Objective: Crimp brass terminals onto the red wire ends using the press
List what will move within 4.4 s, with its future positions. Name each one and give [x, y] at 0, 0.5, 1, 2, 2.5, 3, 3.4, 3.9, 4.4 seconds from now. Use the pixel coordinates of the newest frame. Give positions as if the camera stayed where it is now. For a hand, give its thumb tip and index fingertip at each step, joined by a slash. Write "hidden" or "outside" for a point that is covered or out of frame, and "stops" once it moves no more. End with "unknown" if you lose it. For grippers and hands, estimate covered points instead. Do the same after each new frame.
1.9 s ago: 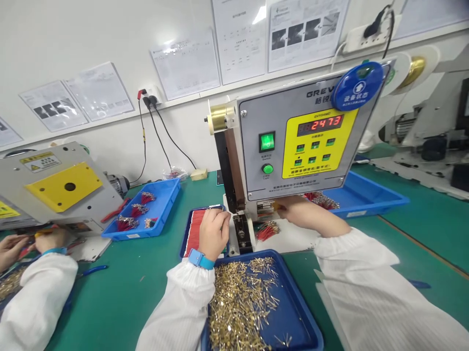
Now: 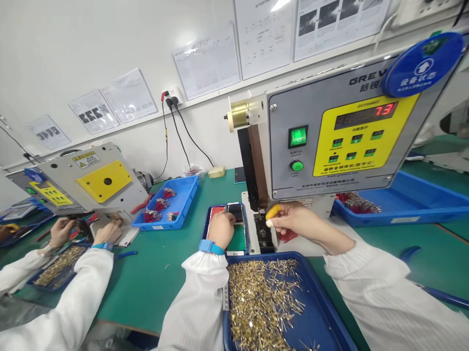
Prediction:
short red wire: hidden hidden hidden [241, 211] [252, 212] stops
brass terminal: [267, 222] [268, 216] [265, 215] [262, 212] stops
left hand: [230, 220]/[234, 222] [232, 224]/[237, 226] [232, 218]/[236, 221] [237, 212]/[240, 215] [247, 213]/[252, 214] stops
right hand: [265, 223]/[271, 220] [268, 216]/[271, 217] [265, 214]/[267, 215] [264, 212]/[268, 215] stops

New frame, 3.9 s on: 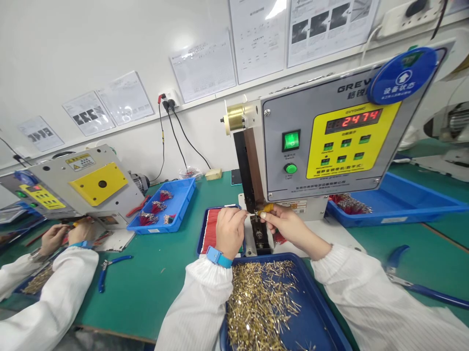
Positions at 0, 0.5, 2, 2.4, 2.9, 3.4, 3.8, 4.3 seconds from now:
yellow-handled tool: [267, 208] [268, 208] [268, 209] [267, 208] [297, 207] [289, 211] [259, 267] [261, 262]
left hand: [243, 215]/[249, 213] [244, 215]/[249, 215] [245, 216]/[249, 215] [246, 216]/[249, 215] [245, 215]/[249, 215] [245, 216]/[249, 215] [232, 211]/[235, 211] [209, 220]/[213, 223]
right hand: [259, 212]/[264, 217] [260, 212]/[264, 217] [260, 212]/[264, 218] [260, 211]/[264, 218] [300, 212]/[294, 214] [289, 216]/[286, 217] [267, 281]/[265, 275] [269, 270]/[270, 268]

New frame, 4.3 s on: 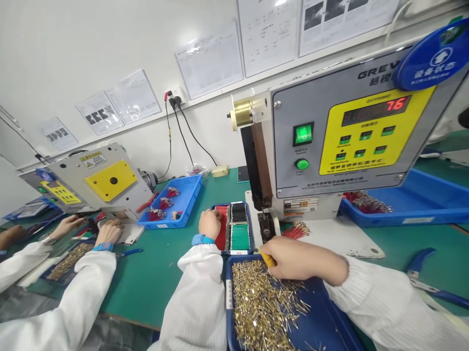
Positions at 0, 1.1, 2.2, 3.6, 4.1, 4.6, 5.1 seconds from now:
yellow-handled tool: [268, 259] [278, 211] [276, 206] stops
brass terminal: hidden [278, 222] [267, 213] stops
left hand: [216, 216]/[220, 219] [226, 215]/[232, 215] [235, 216]/[239, 217] [250, 212]/[255, 211] stops
right hand: [277, 268]/[278, 266] [277, 223]/[275, 220] [266, 215]/[271, 215] [267, 211]/[272, 214] stops

